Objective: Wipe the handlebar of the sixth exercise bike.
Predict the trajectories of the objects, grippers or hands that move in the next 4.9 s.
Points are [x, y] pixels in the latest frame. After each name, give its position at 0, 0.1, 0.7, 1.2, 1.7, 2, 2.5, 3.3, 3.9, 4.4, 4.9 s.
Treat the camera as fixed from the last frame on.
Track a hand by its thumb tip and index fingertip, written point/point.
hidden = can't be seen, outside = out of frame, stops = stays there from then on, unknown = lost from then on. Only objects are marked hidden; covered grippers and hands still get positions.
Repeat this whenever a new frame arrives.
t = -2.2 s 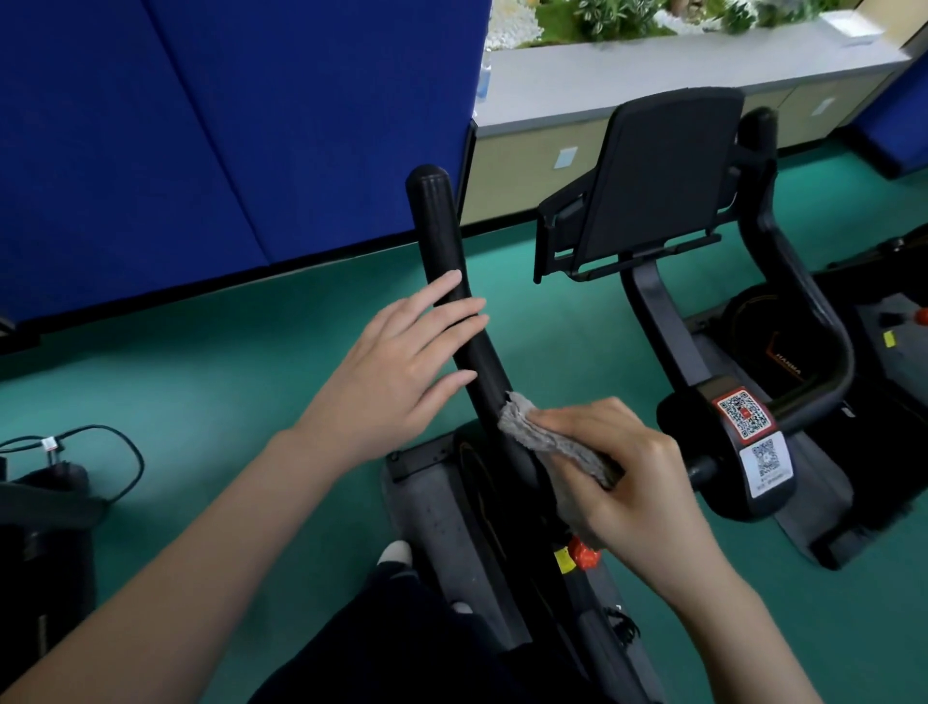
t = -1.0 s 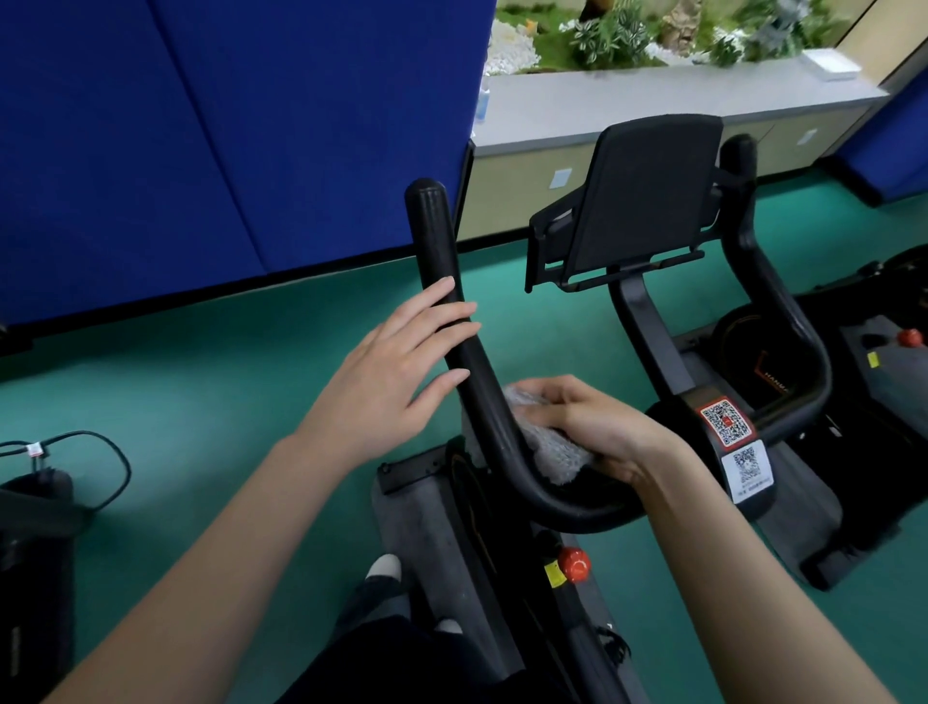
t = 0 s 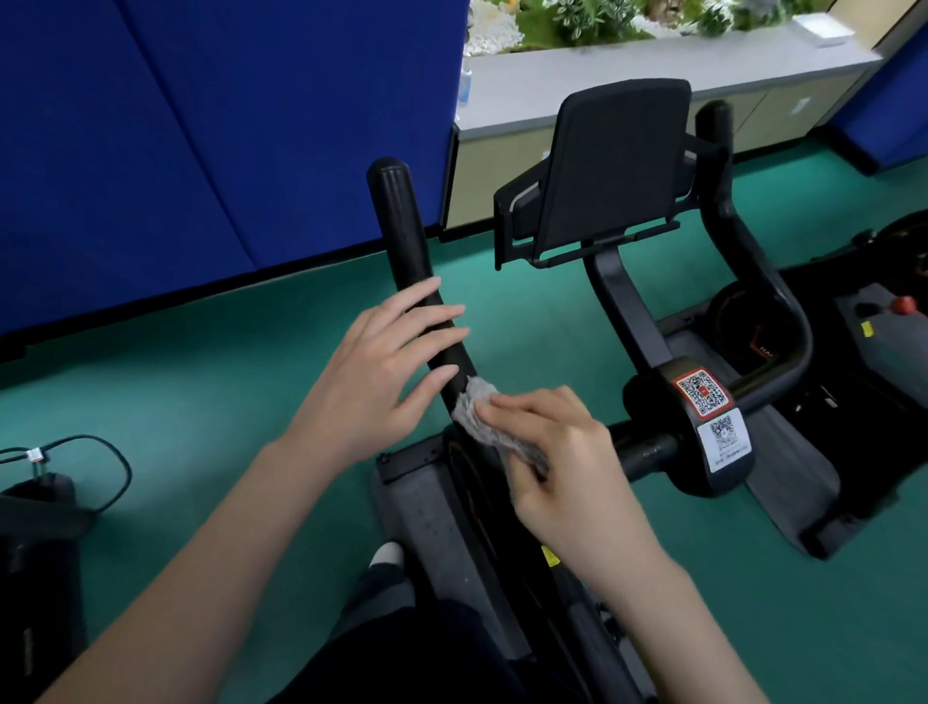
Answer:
grey cleaning cloth: [490, 421] [515, 452] [624, 428] [620, 433] [669, 442] [593, 494] [634, 499] [468, 478] [649, 495] [597, 519] [459, 497]
left hand: [453, 364]/[462, 333] [466, 374]/[475, 346] [481, 389]/[480, 369] [481, 389]/[483, 367] [483, 389]/[484, 364] [486, 388]/[485, 357] [499, 366]/[473, 371] [492, 376]/[475, 377] [485, 368]/[478, 372] [484, 370]/[477, 372] [461, 364]/[474, 346]
right hand: [525, 455]/[480, 408] [550, 484]/[502, 443] [664, 464]/[623, 421] [645, 475]/[624, 425] [678, 481]/[678, 432] [613, 520]/[608, 467] [626, 504]/[656, 468] [456, 497]/[494, 471] [651, 497]/[663, 480] [607, 517]/[615, 497] [485, 495]/[478, 480]

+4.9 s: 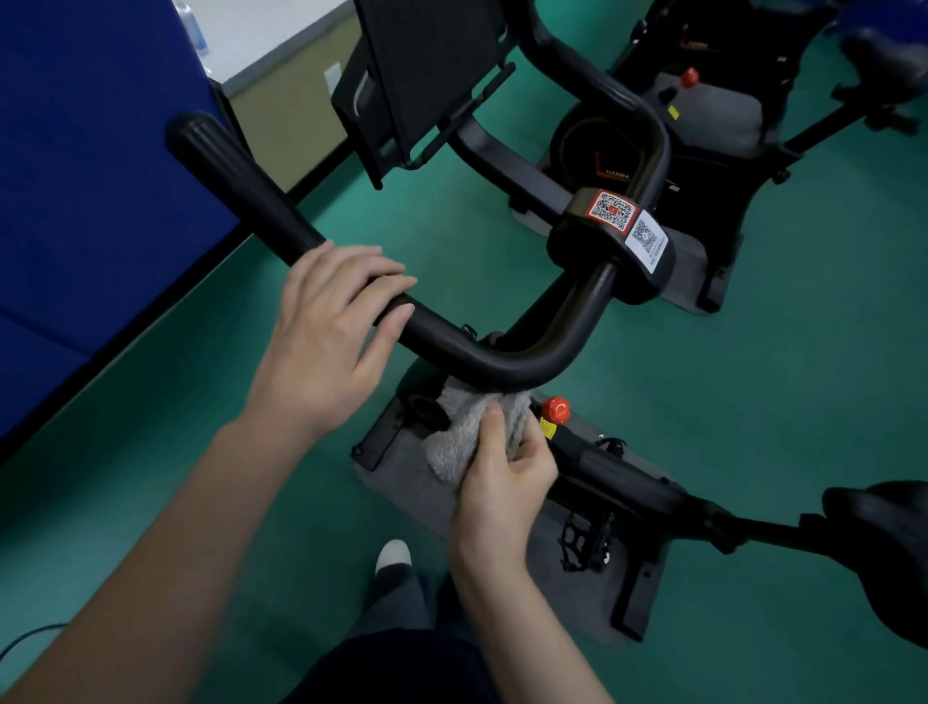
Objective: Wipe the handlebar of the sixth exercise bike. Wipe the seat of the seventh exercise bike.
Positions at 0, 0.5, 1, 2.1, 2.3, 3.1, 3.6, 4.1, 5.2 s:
grey cleaning cloth: [471, 421] [405, 429] [412, 318] [624, 520] [685, 631] outside outside outside outside
left hand: [404, 301]/[402, 280] [360, 296]/[369, 265] [351, 290]/[368, 269] [467, 400]/[476, 359] [548, 520]/[553, 473] outside outside outside/[880, 636] outside
right hand: [492, 405]/[478, 396] [419, 410]/[411, 395] [436, 349]/[411, 297] [631, 503]/[635, 475] [690, 610]/[702, 590] outside outside outside outside

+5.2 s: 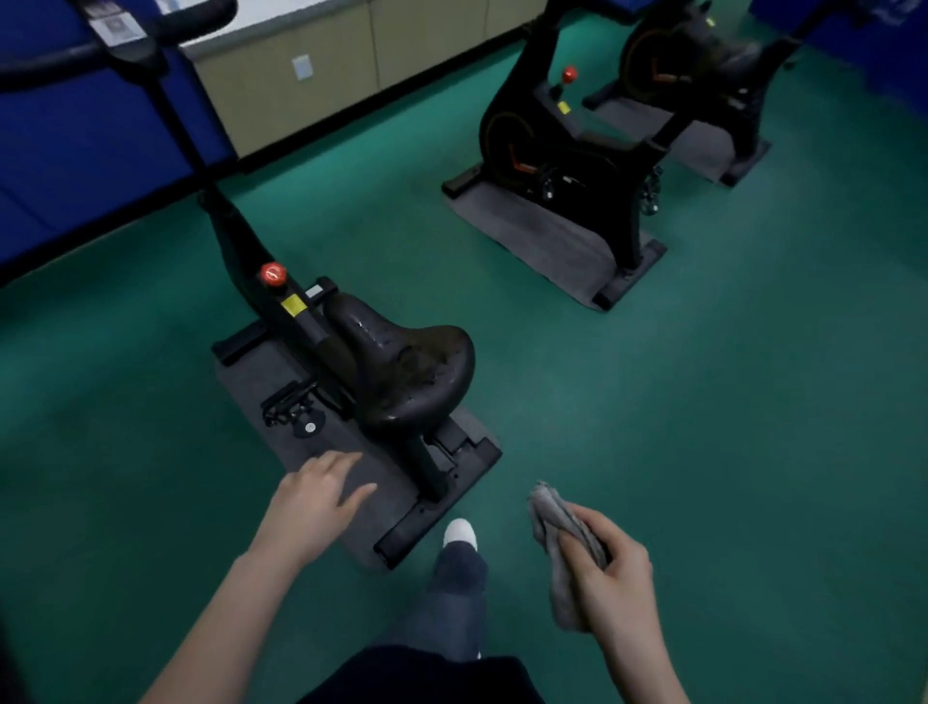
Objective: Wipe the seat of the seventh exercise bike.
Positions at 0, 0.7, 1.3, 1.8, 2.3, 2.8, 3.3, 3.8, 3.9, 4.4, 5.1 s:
grey cleaning cloth: [560, 544] [512, 364] [335, 296] [402, 319] [400, 314] [459, 326] [426, 328] [398, 315] [386, 327] [377, 374] [357, 409]
left hand: [375, 478]/[361, 442] [427, 413]/[357, 376] [440, 412]/[362, 386] [441, 410]/[363, 386] [441, 411]/[364, 387] [440, 411]/[364, 386] [439, 412]/[365, 386] [440, 412]/[365, 386] [440, 410]/[365, 385] [435, 423]/[350, 421] [420, 459]/[351, 458]
right hand: [557, 538]/[545, 512] [511, 361]/[491, 350] [360, 291]/[330, 290] [407, 315]/[381, 316] [399, 315]/[384, 320] [463, 325]/[445, 324] [450, 332]/[422, 323] [425, 316]/[399, 306] [415, 330]/[388, 324] [404, 374]/[371, 380] [376, 409]/[362, 436]

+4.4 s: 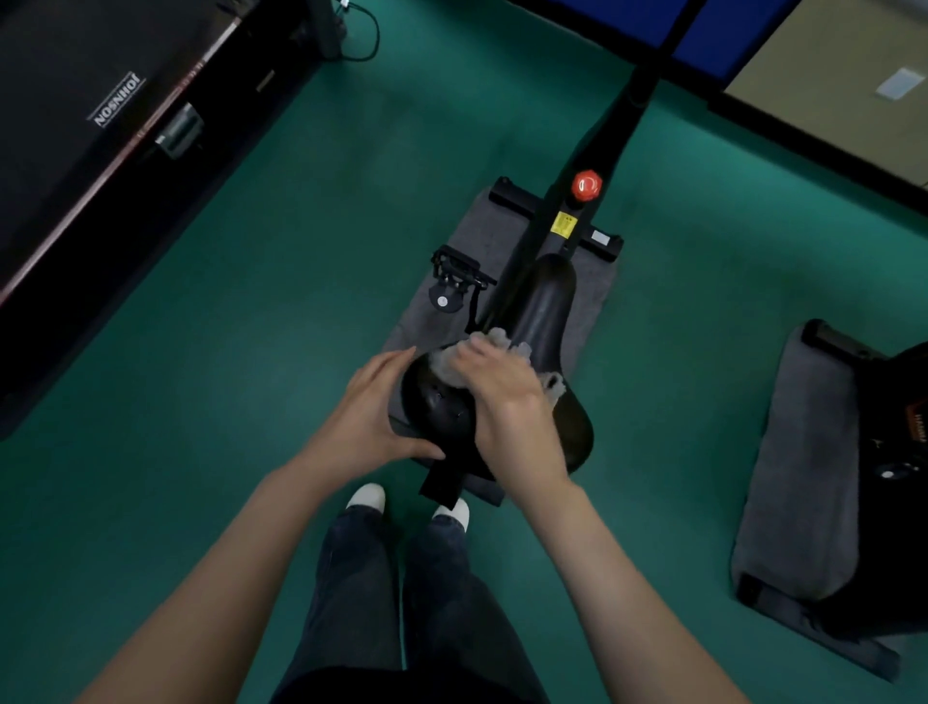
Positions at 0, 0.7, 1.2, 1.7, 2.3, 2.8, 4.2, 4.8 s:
grey cleaning cloth: [476, 357] [426, 350] [469, 423] [545, 450] [508, 436] [573, 509] [379, 459] [511, 587]
left hand: [442, 455]/[415, 346] [398, 448]/[380, 364] [431, 450]/[421, 354] [457, 386]/[442, 335] [446, 364]/[470, 338] [417, 429]/[463, 340] [405, 399]/[451, 343] [417, 422]/[460, 370]
right hand: [490, 391]/[464, 353] [433, 373]/[397, 370] [500, 450]/[456, 447] [556, 492]/[543, 447] [483, 471]/[496, 426] [570, 520]/[606, 508] [377, 464]/[418, 457] [515, 606]/[545, 578]

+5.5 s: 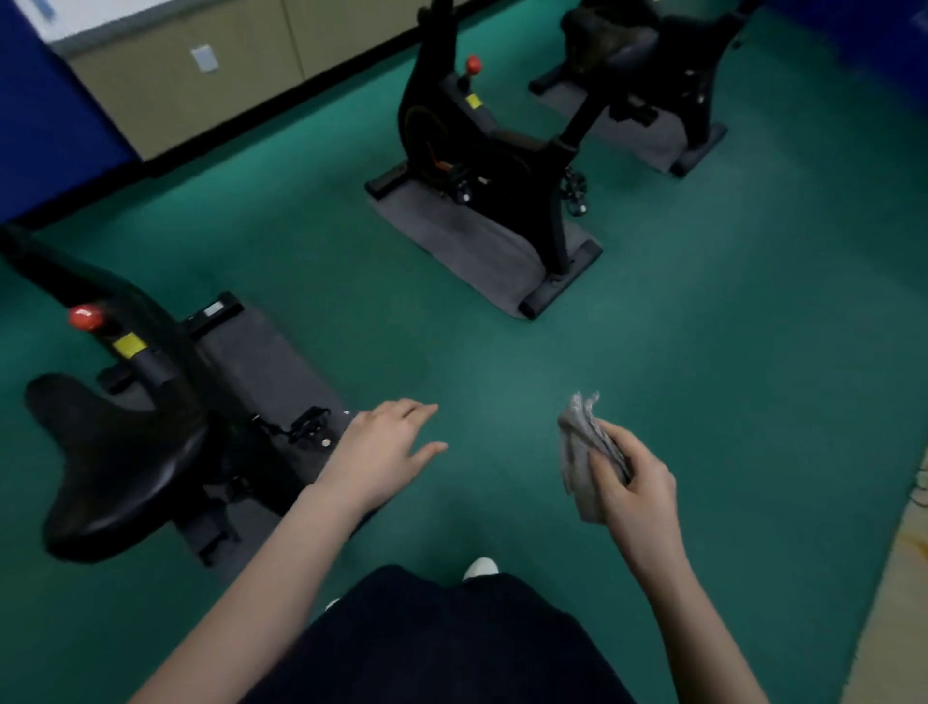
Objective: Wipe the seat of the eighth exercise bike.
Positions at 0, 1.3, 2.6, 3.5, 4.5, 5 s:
grey cleaning cloth: [584, 453] [757, 142] [703, 8] [567, 4] [608, 11] [608, 31]
left hand: [446, 436]/[438, 394] [638, 172]/[616, 163] [635, 44]/[601, 42] [647, 47]/[591, 49] [648, 39]/[591, 49] [646, 47]/[592, 52]
right hand: [594, 456]/[579, 423] [757, 147]/[752, 120] [706, 9]/outside [580, 4]/[565, 7] [618, 13]/[603, 7] [611, 37]/[603, 36]

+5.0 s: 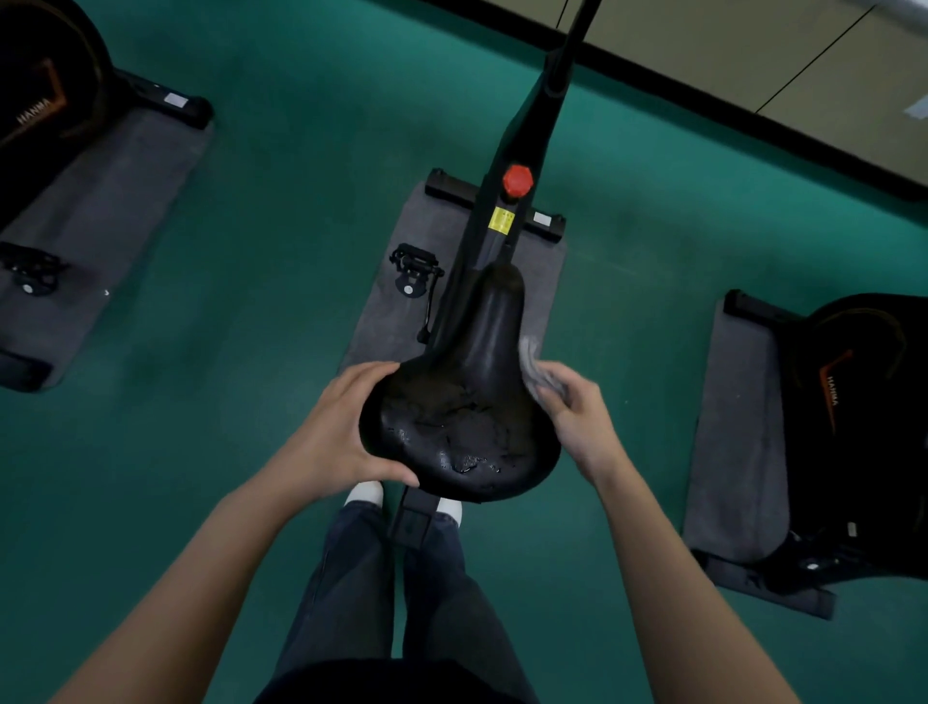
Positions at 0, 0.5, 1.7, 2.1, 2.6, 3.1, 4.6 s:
grey cleaning cloth: [539, 375] [549, 438] [397, 357] [409, 412] [400, 424] [418, 437] [511, 489]
left hand: [421, 486]/[400, 364] [421, 485]/[405, 367] [408, 481]/[376, 383] [401, 479]/[375, 379] [404, 477]/[375, 381] [404, 479]/[378, 382] [350, 438]/[399, 364]
right hand: [533, 387]/[518, 370] [549, 501]/[543, 436] [411, 390]/[367, 368] [434, 444]/[390, 431] [394, 466]/[382, 435] [418, 473]/[404, 443] [465, 500]/[509, 488]

